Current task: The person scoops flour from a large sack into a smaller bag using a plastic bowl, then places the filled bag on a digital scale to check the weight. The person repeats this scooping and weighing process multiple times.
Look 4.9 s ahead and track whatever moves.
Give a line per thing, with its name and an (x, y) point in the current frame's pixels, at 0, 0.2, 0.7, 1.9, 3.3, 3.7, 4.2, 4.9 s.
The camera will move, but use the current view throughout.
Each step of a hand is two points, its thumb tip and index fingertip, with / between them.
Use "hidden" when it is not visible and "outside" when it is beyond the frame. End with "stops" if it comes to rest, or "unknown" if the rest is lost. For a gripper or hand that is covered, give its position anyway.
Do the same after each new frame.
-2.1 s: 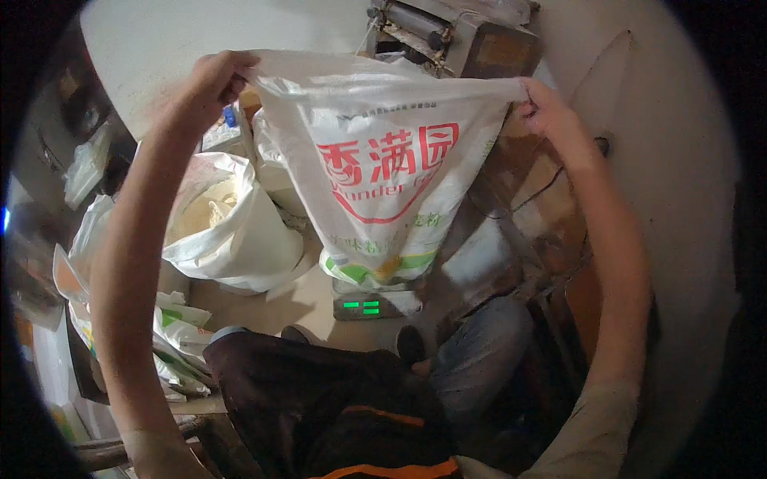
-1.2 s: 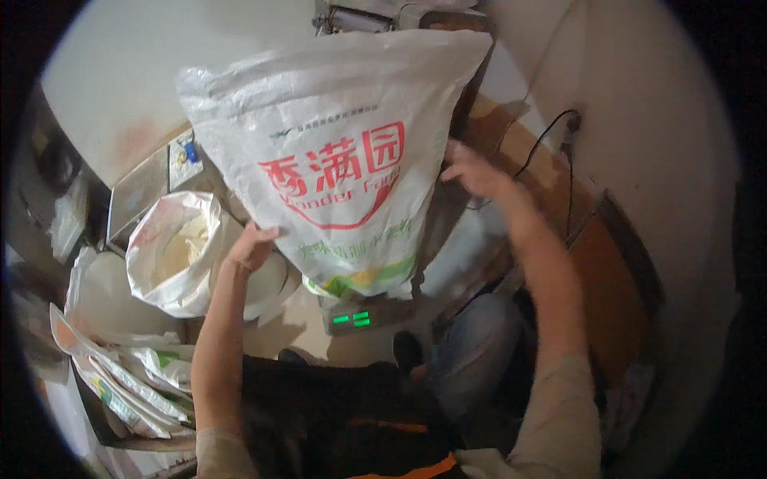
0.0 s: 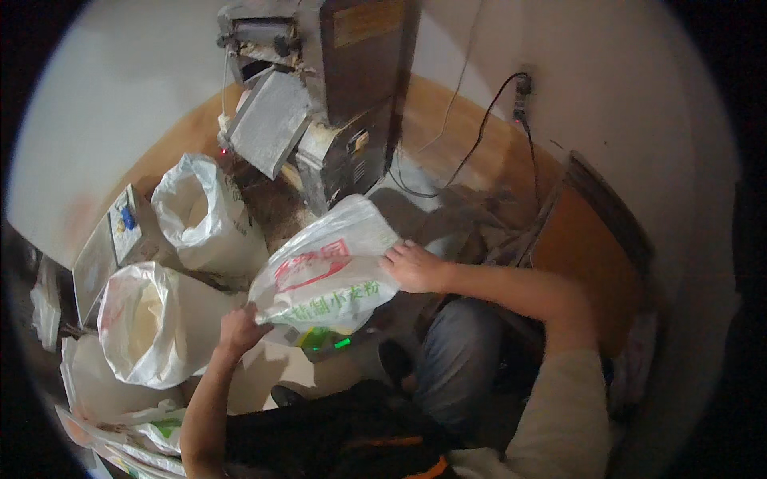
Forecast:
white flour bag with red logo and green print: (326, 273) (335, 271) (419, 214) (396, 174) (391, 180) (392, 179) (391, 183) (383, 181)
black power cord: (477, 138) (477, 138) (477, 138) (482, 96) (467, 84) (471, 98) (474, 95) (472, 110)
left hand: (271, 332)/(258, 313) (269, 294)/(275, 293) (383, 215)/(389, 210) (385, 227)/(388, 224) (382, 309)/(382, 298) (398, 227)/(368, 210) (367, 197)/(369, 201) (355, 195)/(357, 196)
right hand: (401, 280)/(388, 262) (410, 248)/(414, 247) (495, 176)/(499, 176) (448, 104)/(449, 109) (464, 79)/(451, 86) (461, 96)/(449, 103) (467, 90)/(455, 98) (395, 205)/(378, 206)

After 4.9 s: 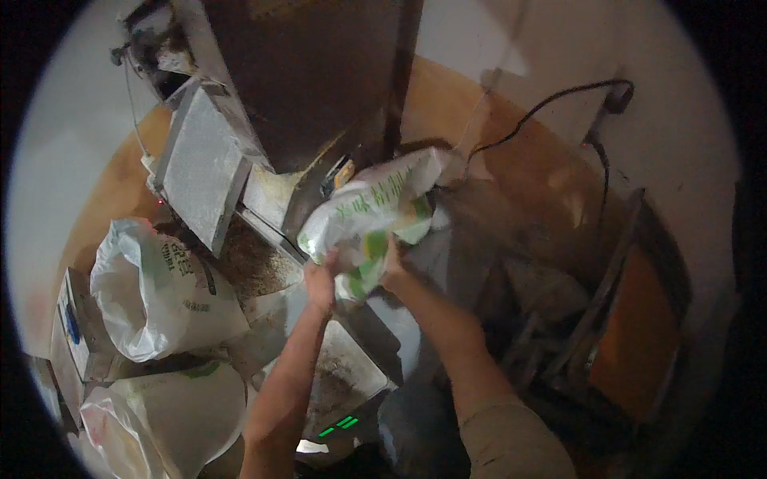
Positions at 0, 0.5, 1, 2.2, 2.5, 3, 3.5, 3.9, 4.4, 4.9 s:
white flour bag with red logo and green print: (374, 216) (357, 221) (366, 228) (354, 246) stops
white woven sack with orange and red print: hidden hidden hidden hidden hidden hidden hidden (158, 411) (269, 343) (294, 350)
left hand: (336, 251)/(340, 247) (317, 263)/(323, 264) (333, 296)/(336, 294) unknown
right hand: (391, 235)/(369, 236) (406, 216)/(394, 224) (413, 247)/(416, 254) (289, 380)/(283, 364) (330, 380)/(324, 362) (242, 405)/(242, 384) (173, 398)/(163, 380) (337, 261)/(330, 229) (353, 286)/(349, 253) (426, 251)/(429, 228)

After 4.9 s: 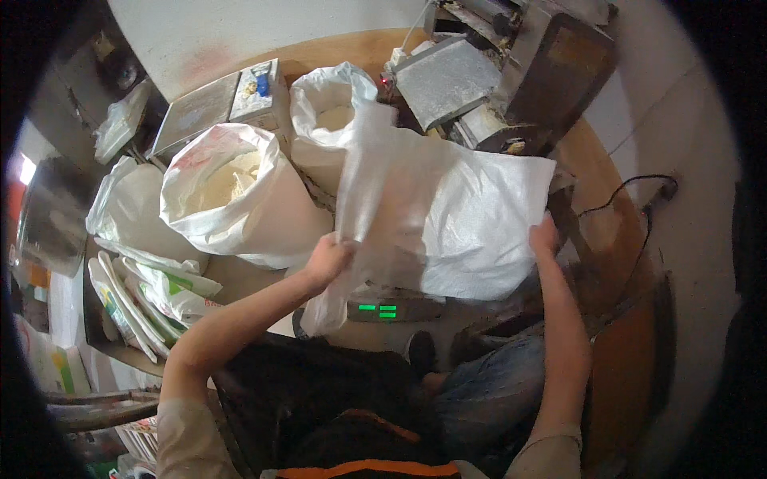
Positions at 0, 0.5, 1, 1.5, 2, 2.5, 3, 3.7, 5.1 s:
white woven sack with orange and red print: (431, 216) (396, 219) (395, 246) (393, 255) (396, 259) (410, 261) (415, 257) (418, 269) (403, 263)
left hand: (354, 246)/(360, 247) (329, 219)/(342, 220) (332, 262)/(335, 267) (332, 259)/(338, 259) (310, 246)/(312, 242) (351, 244)/(347, 240) (354, 211)/(360, 211) (363, 257)/(362, 226) (361, 261)/(366, 244)
right hand: (534, 225)/(542, 214) (426, 251)/(431, 232) (440, 263)/(453, 250) (438, 276)/(442, 270) (447, 259)/(446, 234) (407, 238)/(414, 237) (429, 223)/(428, 220) (445, 225)/(441, 221) (394, 259)/(403, 257)

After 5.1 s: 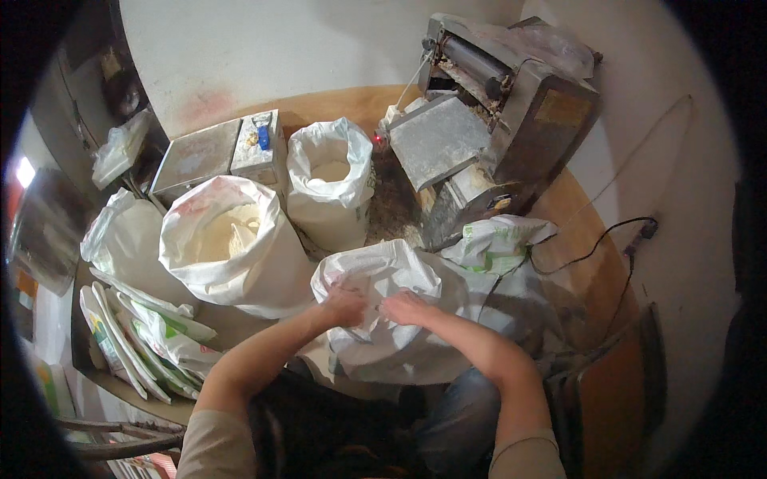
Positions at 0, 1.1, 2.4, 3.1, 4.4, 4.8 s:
white woven sack with orange and red print: (395, 317) (396, 315) (392, 320) (390, 312) (361, 288) (384, 326)
white plastic bowl with blue pattern: (242, 237) (242, 237) (242, 237) (242, 237) (264, 239) (234, 243)
left hand: (355, 316)/(360, 300) (354, 299)/(362, 277) (335, 309)/(349, 284) (341, 311)/(337, 312) (377, 332)/(379, 324) (368, 340)/(370, 330)
right hand: (387, 314)/(395, 311) (408, 319)/(382, 290) (412, 317)/(405, 280) (410, 299)/(413, 260) (275, 236)/(274, 224) (251, 243)/(254, 242)

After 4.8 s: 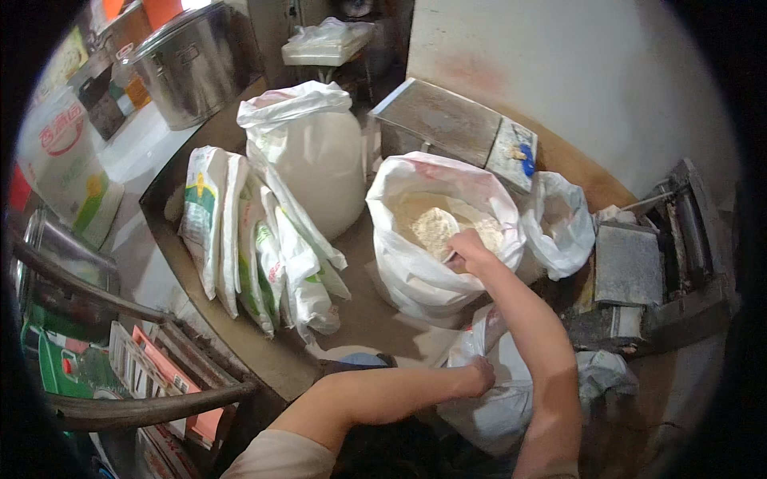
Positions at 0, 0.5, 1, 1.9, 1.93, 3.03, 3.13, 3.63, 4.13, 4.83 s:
white woven sack with orange and red print: (494, 389) (500, 391) (500, 390) (500, 392) (499, 391) (504, 398) (504, 392) (484, 377) (489, 378) (498, 388)
white plastic bowl with blue pattern: (436, 234) (446, 217) (463, 213) (502, 364) (498, 363) (549, 312) (540, 258) (416, 214) (441, 251) (431, 235)
left hand: (473, 391)/(479, 384) (466, 386)/(472, 381) (463, 381)/(468, 376) (455, 395)/(458, 391) (455, 395)/(457, 392) (460, 403)/(462, 398) (465, 402)/(467, 397) (468, 397)/(468, 394) (469, 396)/(472, 392) (473, 395)/(473, 390)
right hand: (448, 243)/(448, 243) (470, 237)/(467, 234) (488, 239)/(484, 235) (513, 373)/(520, 371) (509, 372)/(522, 370) (572, 324)/(564, 305) (561, 273)/(555, 248) (430, 227)/(422, 215) (450, 246)/(453, 240) (451, 247)/(449, 243)

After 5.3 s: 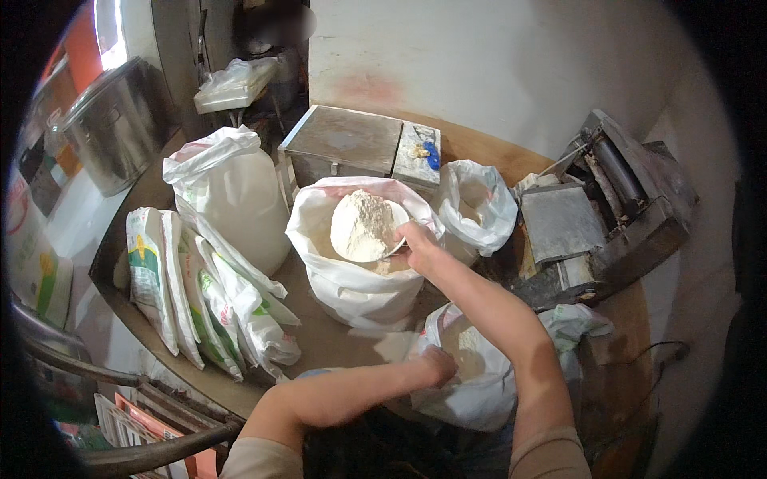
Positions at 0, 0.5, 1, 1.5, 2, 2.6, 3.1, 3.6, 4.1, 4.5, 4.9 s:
white woven sack with orange and red print: (470, 371) (470, 370) (472, 369) (467, 367) (470, 365) (463, 364) (452, 360) (457, 366) (442, 362) (461, 369) (463, 374)
white plastic bowl with blue pattern: (369, 229) (419, 243) (472, 353) (490, 348) (380, 216) (377, 239) (379, 245) (362, 258) (343, 249) (365, 235) (369, 228)
left hand: (436, 381)/(440, 373) (428, 385)/(432, 377) (424, 399)/(432, 392) (427, 399)/(429, 391) (439, 396)/(441, 392) (445, 392)/(446, 388) (446, 389)/(446, 386) (450, 391)/(452, 384) (436, 385)/(437, 380) (437, 385)/(437, 380) (430, 385)/(436, 376)
right hand: (397, 235)/(394, 232) (455, 259)/(445, 248) (477, 360)/(487, 352) (500, 349)/(505, 337) (406, 244)/(395, 201) (389, 244)/(394, 232) (386, 245)/(390, 237) (375, 260)/(380, 263) (361, 251)/(363, 254) (386, 241)/(386, 244) (393, 238)/(391, 241)

